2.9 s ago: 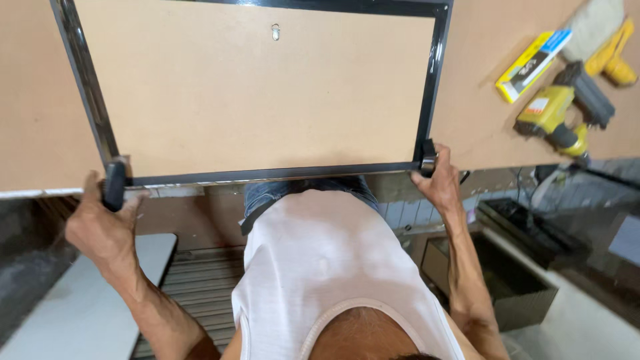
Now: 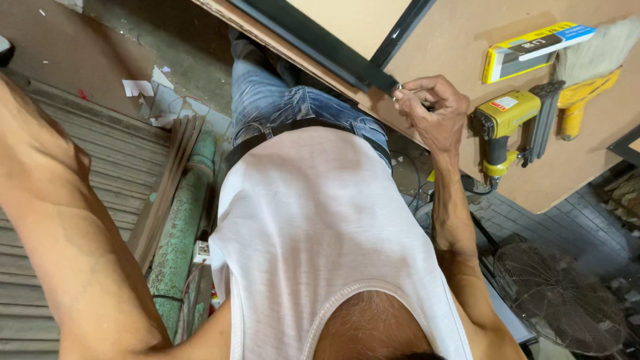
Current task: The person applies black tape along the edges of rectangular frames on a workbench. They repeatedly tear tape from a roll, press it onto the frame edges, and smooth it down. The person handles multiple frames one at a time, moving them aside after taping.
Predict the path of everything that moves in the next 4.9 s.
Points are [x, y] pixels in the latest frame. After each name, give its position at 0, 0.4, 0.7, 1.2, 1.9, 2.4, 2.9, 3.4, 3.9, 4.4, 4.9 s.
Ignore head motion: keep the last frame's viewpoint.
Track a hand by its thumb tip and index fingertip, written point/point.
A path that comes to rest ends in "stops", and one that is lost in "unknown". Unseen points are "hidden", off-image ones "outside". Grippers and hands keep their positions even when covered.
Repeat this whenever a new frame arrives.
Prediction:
black rectangular frame with tan backing: [335, 20] [335, 20] [335, 20] [335, 20] [335, 20] [335, 20] [335, 20] [335, 20] [335, 20] outside outside
roll of black tape: [424, 102] [406, 97] [391, 86] [380, 87] [386, 84] [380, 78] [365, 85] [357, 84] [362, 93] [381, 67] [412, 52]
black and grey utility knife: hidden hidden hidden hidden outside outside outside [335, 105] [331, 109] outside hidden
right hand: [400, 92]/[407, 88] [390, 87]/[394, 86] [378, 85]/[385, 75] [375, 83]/[373, 87] [380, 66]/[375, 79] [372, 61]/[372, 77] [365, 68]/[357, 81] [358, 68]/[352, 78] [367, 80]/[360, 90] [344, 75]/[386, 53] [379, 35]/[416, 47]

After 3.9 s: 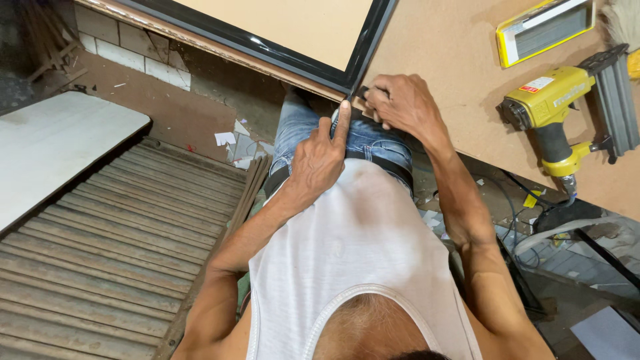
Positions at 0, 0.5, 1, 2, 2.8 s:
black rectangular frame with tan backing: [275, 22] [249, 2] outside outside outside
roll of black tape: [372, 102] [385, 74] [413, 53] outside outside
black and grey utility knife: [336, 120] outside outside hidden outside
left hand: [330, 147]/[341, 102] outside outside unknown
right hand: [374, 89]/[371, 101] [350, 89]/[389, 60] [378, 45]/[417, 47] outside outside

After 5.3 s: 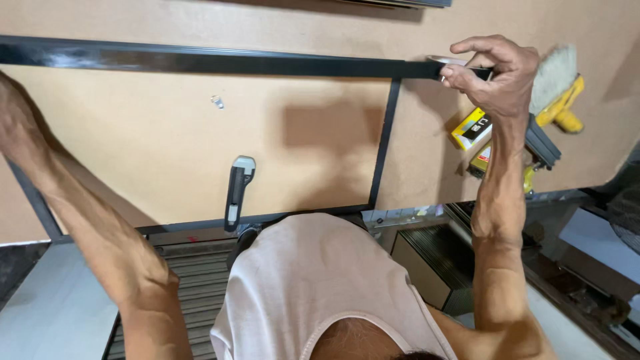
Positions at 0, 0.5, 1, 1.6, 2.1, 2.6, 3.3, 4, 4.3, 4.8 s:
roll of black tape: [462, 70] [432, 74] [415, 72] [418, 63] [421, 45] [419, 54] [409, 67] [436, 48] [424, 131] [375, 184]
black and grey utility knife: [238, 192] [238, 192] [238, 192] [238, 192] [238, 192] [238, 192] [351, 118] [371, 100] [323, 136] [304, 163]
right hand: [446, 64]/[456, 47] [418, 71]/[424, 64] [409, 67]/[410, 59] [414, 55]/[414, 50] [408, 44]/[417, 34] [409, 53]/[408, 53] [391, 49]/[391, 60] [436, 47]/[424, 52] [412, 122]/[412, 110] [368, 177]/[367, 163]

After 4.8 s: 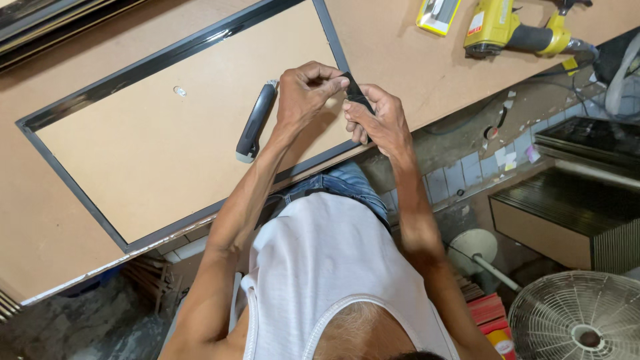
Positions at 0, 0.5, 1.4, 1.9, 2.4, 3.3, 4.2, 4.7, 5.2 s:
roll of black tape: [360, 110] [350, 119] [370, 193] [368, 189] [365, 170] [367, 175] [365, 176] [364, 169] [380, 185]
black and grey utility knife: [257, 121] [257, 121] [257, 121] [257, 121] [257, 121] [257, 121] [350, 146] [344, 138] [248, 136]
left hand: [343, 81]/[340, 75] outside unknown
right hand: [346, 105]/[345, 95] [346, 119]/[356, 88] [364, 190]/[371, 179] [359, 182]/[367, 176] [355, 160]/[359, 150] [361, 154]/[360, 155] [359, 154]/[355, 161] [360, 160]/[358, 170] [373, 175]/[374, 167]

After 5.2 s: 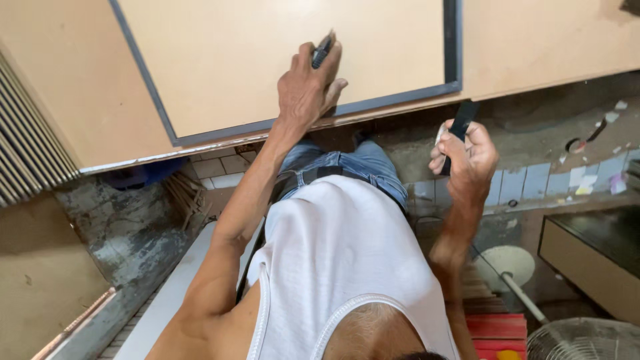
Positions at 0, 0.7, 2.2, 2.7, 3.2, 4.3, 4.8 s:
roll of black tape: [450, 148] [210, 125] [218, 176] stops
black and grey utility knife: [321, 53] [199, 106] [199, 106] [199, 106] [199, 106] [199, 106] [177, 128]
left hand: [348, 87]/[341, 47] [201, 94]/[202, 92] unknown
right hand: [446, 134]/[449, 126] [196, 117]/[206, 102] [221, 184]/[232, 173] [223, 176]/[237, 171] [219, 160]/[221, 163] [216, 158]/[216, 162] [212, 161]/[214, 173]

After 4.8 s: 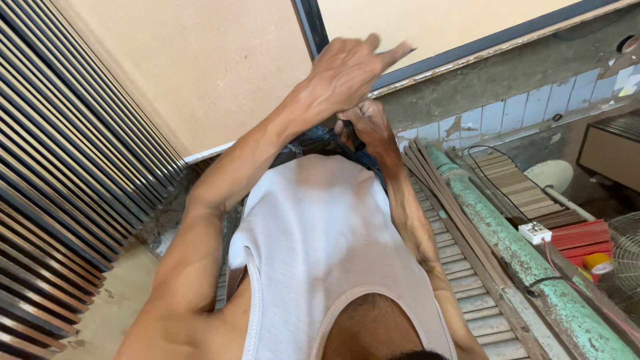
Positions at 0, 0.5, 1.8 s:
black rectangular frame with tan backing: [430, 20] [430, 20] outside
roll of black tape: [350, 130] [351, 126] outside
black and grey utility knife: [385, 58] [310, 60] [324, 81]
left hand: [366, 64]/[407, 40] [337, 78]/[291, 17] [318, 111]/[307, 110]
right hand: [340, 111]/[338, 127] [344, 105]/[338, 108] outside

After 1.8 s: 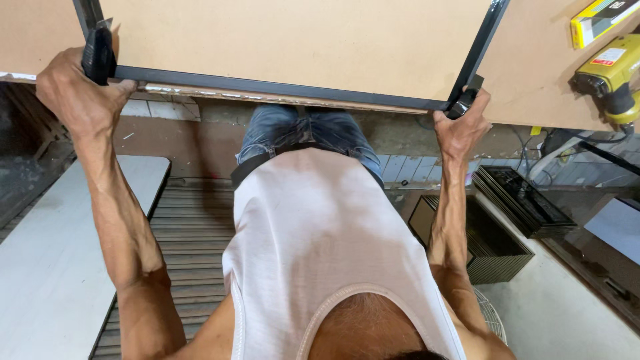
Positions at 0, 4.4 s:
black rectangular frame with tan backing: [290, 30] [406, 55]
roll of black tape: [461, 104] [485, 96]
left hand: [124, 88]/[101, 79] [327, 100]/[332, 76]
right hand: [438, 107]/[467, 90] [462, 81]/[459, 81]

